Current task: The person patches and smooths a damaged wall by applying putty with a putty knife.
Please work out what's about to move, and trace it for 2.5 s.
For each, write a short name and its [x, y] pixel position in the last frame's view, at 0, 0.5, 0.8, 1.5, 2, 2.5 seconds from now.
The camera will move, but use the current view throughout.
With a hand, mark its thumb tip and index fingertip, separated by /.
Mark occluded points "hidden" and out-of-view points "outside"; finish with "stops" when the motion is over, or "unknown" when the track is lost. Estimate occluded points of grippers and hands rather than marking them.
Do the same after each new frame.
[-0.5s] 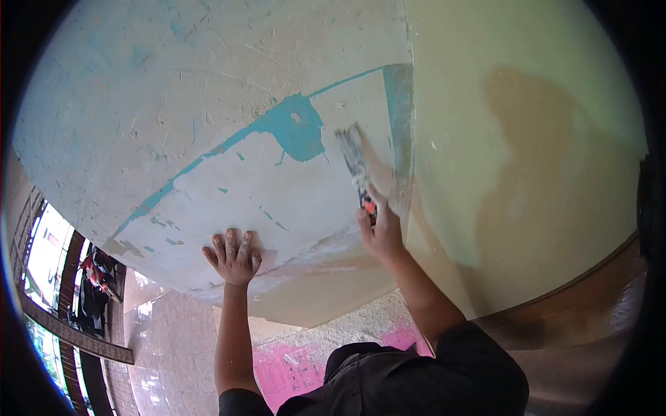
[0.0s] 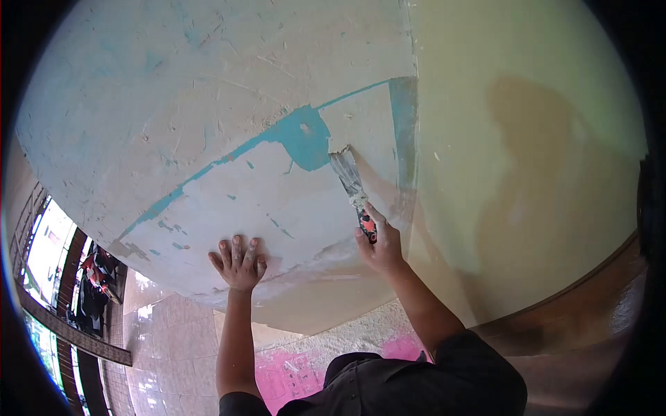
putty knife with black and orange handle: [356, 194] [355, 175] [358, 164] [355, 170] [351, 178] [349, 171]
right hand: [357, 227]/[368, 200] [357, 215]/[369, 184] [360, 208]/[373, 175] [358, 212]/[370, 181] [355, 214]/[366, 185] [354, 209]/[364, 181]

